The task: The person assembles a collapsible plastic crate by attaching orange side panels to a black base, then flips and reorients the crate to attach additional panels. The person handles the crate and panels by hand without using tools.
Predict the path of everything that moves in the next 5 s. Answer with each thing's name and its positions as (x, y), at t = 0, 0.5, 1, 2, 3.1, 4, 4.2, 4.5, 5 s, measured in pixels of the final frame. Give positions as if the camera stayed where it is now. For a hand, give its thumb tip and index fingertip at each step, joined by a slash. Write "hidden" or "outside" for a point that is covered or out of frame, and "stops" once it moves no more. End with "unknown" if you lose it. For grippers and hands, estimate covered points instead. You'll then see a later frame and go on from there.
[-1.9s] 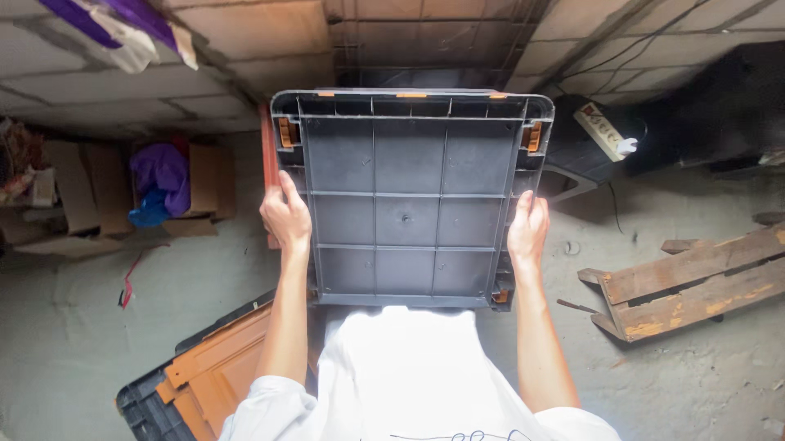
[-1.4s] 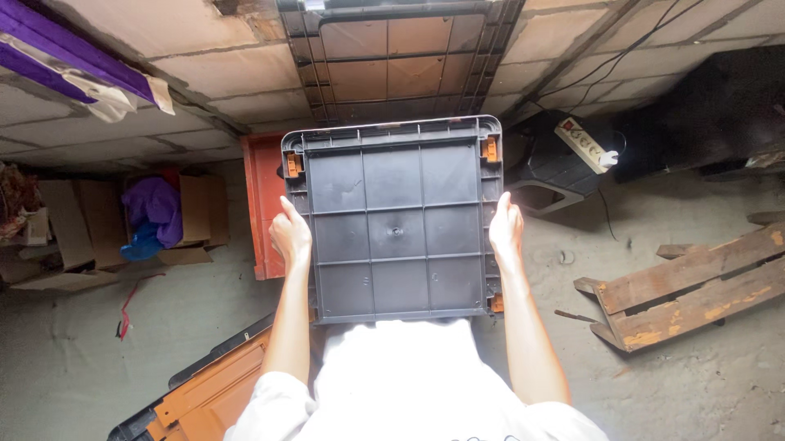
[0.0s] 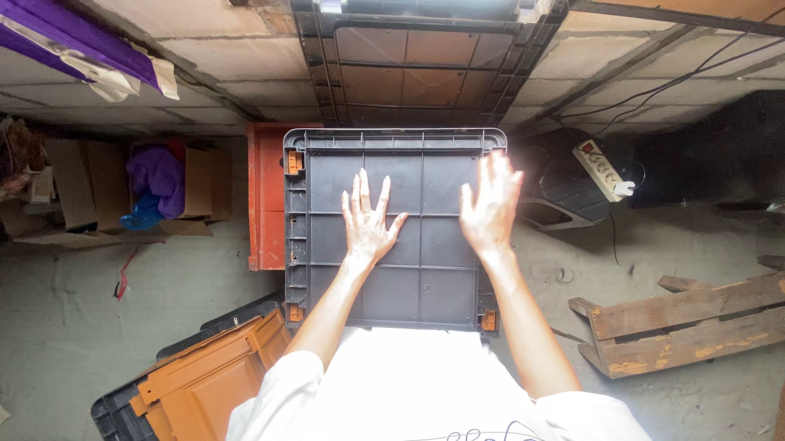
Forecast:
orange plastic side panel: (215, 392) (215, 392) (215, 392) (215, 392) (215, 392) (215, 392) (215, 392) (234, 394) (229, 395)
left hand: (405, 214)/(385, 177) (413, 206)/(391, 168) (470, 157)/(466, 114) (424, 231)/(405, 190) (383, 397)/(368, 374) outside outside outside outside
right hand: (467, 188)/(488, 161) (497, 155)/(505, 159) (506, 148)/(503, 155) (490, 185)/(509, 158) (471, 372)/(481, 332) outside outside outside outside

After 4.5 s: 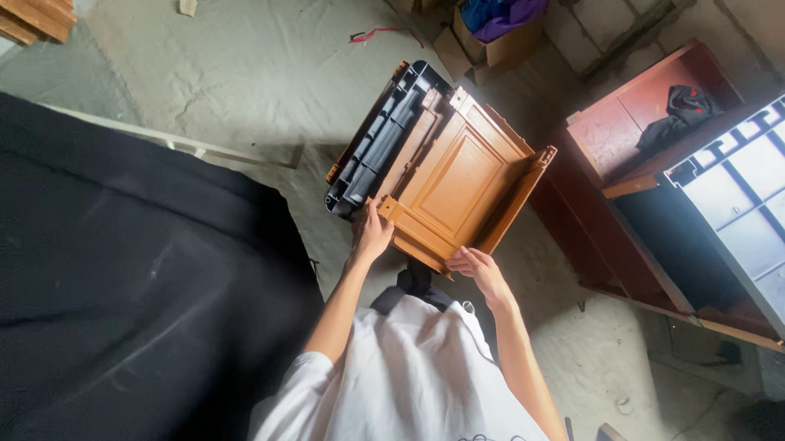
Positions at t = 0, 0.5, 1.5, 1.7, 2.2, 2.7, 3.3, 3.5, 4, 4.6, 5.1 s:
orange plastic side panel: (459, 184) (445, 181) (487, 145) (528, 189) (600, 399) (675, 434) outside outside outside outside outside
left hand: (390, 223)/(377, 200) (385, 203)/(372, 193) (390, 165)/(397, 166) (415, 202)/(420, 201) (523, 349)/(530, 352) (598, 361)/(601, 356) (695, 348)/(706, 357) (731, 367)/(743, 381) (695, 330)/(676, 328) (769, 254)/(771, 253) (765, 300)/outside
right hand: (466, 249)/(453, 258) (461, 244)/(445, 246) (471, 300)/(467, 288) (516, 335)/(515, 315) outside outside outside outside outside outside outside

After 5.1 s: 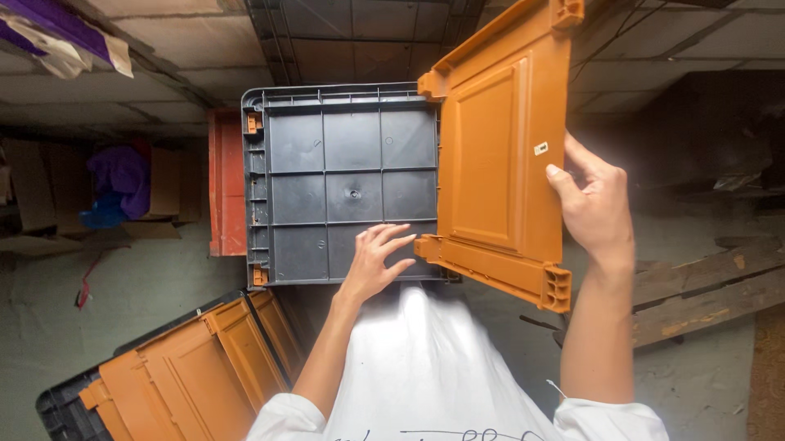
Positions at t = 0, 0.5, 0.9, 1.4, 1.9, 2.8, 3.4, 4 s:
orange plastic side panel: (497, 157) (525, 178) (521, 172) (513, 182) (510, 181) (505, 186) (507, 182) (511, 181)
left hand: (411, 263)/(411, 236) (451, 283)/(455, 244) (464, 290)/(466, 251) (457, 292)/(458, 252) (460, 286)/(457, 254) (453, 287)/(455, 262) (456, 275)/(445, 256) (458, 273)/(440, 260)
right hand: (555, 166)/(556, 122) (588, 181)/(591, 141) (584, 170)/(584, 125) (569, 182)/(547, 162) (549, 185)/(540, 155) (544, 202)/(529, 170) (547, 194)/(530, 163) (550, 196)/(527, 168)

